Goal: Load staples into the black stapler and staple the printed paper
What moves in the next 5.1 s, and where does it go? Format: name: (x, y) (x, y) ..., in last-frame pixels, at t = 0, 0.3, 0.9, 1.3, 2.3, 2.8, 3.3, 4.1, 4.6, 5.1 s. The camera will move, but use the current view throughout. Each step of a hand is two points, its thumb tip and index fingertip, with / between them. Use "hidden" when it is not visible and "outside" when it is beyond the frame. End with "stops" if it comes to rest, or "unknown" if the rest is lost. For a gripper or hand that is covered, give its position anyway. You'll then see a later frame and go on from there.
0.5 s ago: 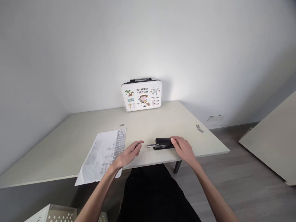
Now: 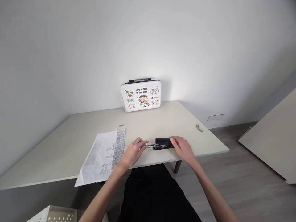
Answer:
black stapler: (164, 144) (164, 143) (164, 143) (164, 144) (164, 143) (165, 143) (164, 143) (165, 145) (164, 149) (162, 150)
left hand: (147, 145)/(150, 142) (153, 145)/(154, 144) (155, 145)/(157, 147) (153, 145)/(153, 145) (153, 146)/(152, 147) (153, 147)/(152, 147) (152, 145)/(152, 145) (151, 149)/(149, 149) (154, 158)/(153, 155) (157, 158)/(155, 150)

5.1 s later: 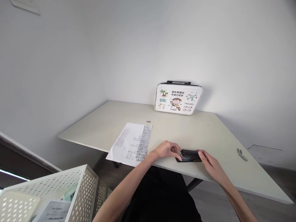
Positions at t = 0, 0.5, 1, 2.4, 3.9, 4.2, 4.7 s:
black stapler: (190, 156) (188, 155) (188, 154) (188, 153) (190, 151) (190, 154) (207, 158)
printed paper sheets: (132, 143) (131, 143) (149, 141) (166, 140) (166, 139) (165, 139) (171, 141)
left hand: (184, 162)/(181, 153) (138, 157)/(139, 139) (157, 159)/(157, 147) (181, 160)/(181, 149) (181, 160)/(178, 141) (178, 159)/(177, 143) (165, 157)/(167, 143)
right hand: (199, 153)/(195, 153) (192, 157)/(192, 152) (192, 156)/(192, 152) (179, 136)/(178, 143) (176, 139)/(174, 140) (183, 149)/(183, 153) (209, 160)/(209, 156)

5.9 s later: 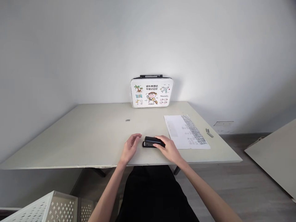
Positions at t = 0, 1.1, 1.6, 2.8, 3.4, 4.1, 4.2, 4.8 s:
black stapler: (154, 142) (153, 143) (150, 143) (123, 125) (121, 122) stops
strip of staples: hidden hidden (134, 138) (122, 142) (125, 141) (167, 135) (172, 134) (204, 129)
left hand: (140, 137)/(142, 136) (131, 133)/(136, 133) (133, 136)/(137, 135) (118, 138)/(123, 134) (123, 136)/(127, 136) (127, 135)/(130, 134) stops
right hand: (155, 144)/(154, 139) (159, 146)/(154, 143) (158, 147)/(150, 148) (125, 127)/(126, 124) (125, 140)/(123, 142) (203, 127)/(201, 127) (203, 127)/(201, 126) (178, 143)/(177, 145)

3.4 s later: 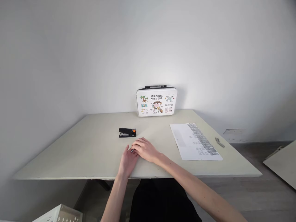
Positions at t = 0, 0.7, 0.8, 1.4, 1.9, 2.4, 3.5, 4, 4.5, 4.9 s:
printed paper sheets: (193, 141) (193, 141) (193, 141) (193, 141) (193, 141) (193, 141) (191, 141) (154, 166) (127, 163) (125, 156)
strip of staples: (133, 150) (176, 144) (181, 143) (215, 138) stops
left hand: (131, 145)/(135, 145) (135, 144)/(138, 143) (135, 144)/(138, 143) (136, 144)/(139, 144) (137, 144)/(140, 144) (137, 144)/(140, 145) (140, 145)/(143, 146) (154, 157)/(154, 147) (137, 148)/(134, 139) (136, 143)/(133, 135)
right hand: (134, 149)/(131, 151) (214, 136)/(212, 136) (214, 136)/(212, 135) (189, 153)/(187, 154) (189, 153)/(188, 155) (189, 153)/(188, 155) (187, 151)/(186, 142) (168, 167)/(164, 155) (193, 151)/(191, 152) (192, 153)/(189, 153)

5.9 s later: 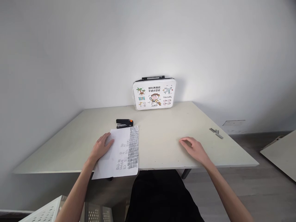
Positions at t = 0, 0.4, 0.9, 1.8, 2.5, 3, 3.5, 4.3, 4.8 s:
black stapler: (125, 123) (125, 123) (126, 121) (175, 144) stops
strip of staples: hidden hidden hidden (132, 122) (132, 122) (132, 122) (144, 127) (156, 144) (158, 145)
left hand: (112, 140)/(110, 134) (117, 125)/(116, 120) (125, 121)/(124, 121) (171, 149)/(169, 142) (153, 148)/(151, 145) (133, 123)/(132, 120) (141, 128)/(144, 127) (153, 144)/(155, 145) (156, 146)/(157, 146)
right hand: (182, 141)/(179, 142) (181, 141)/(179, 143) (181, 141)/(179, 143) (183, 138)/(180, 143) (177, 147)/(176, 142) stops

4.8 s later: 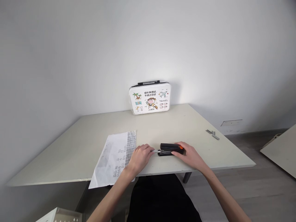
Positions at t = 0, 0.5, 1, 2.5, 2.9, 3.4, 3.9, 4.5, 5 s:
printed paper sheets: (116, 158) (116, 158) (116, 158) (140, 147) (145, 145) (148, 143) stops
left hand: (153, 151)/(155, 151) (153, 155)/(152, 155) (164, 157)/(161, 153) (158, 165)/(157, 149) (165, 162)/(162, 151) (167, 158)/(164, 147) (168, 158)/(165, 144) (169, 157)/(165, 144) (168, 158)/(162, 142)
right hand: (173, 151)/(173, 147) (173, 152)/(173, 148) (173, 152)/(174, 151) (173, 154)/(174, 151) (169, 140)/(169, 143) (159, 137)/(160, 144) (158, 140)/(159, 146) (159, 142)/(158, 145) (159, 144)/(156, 139)

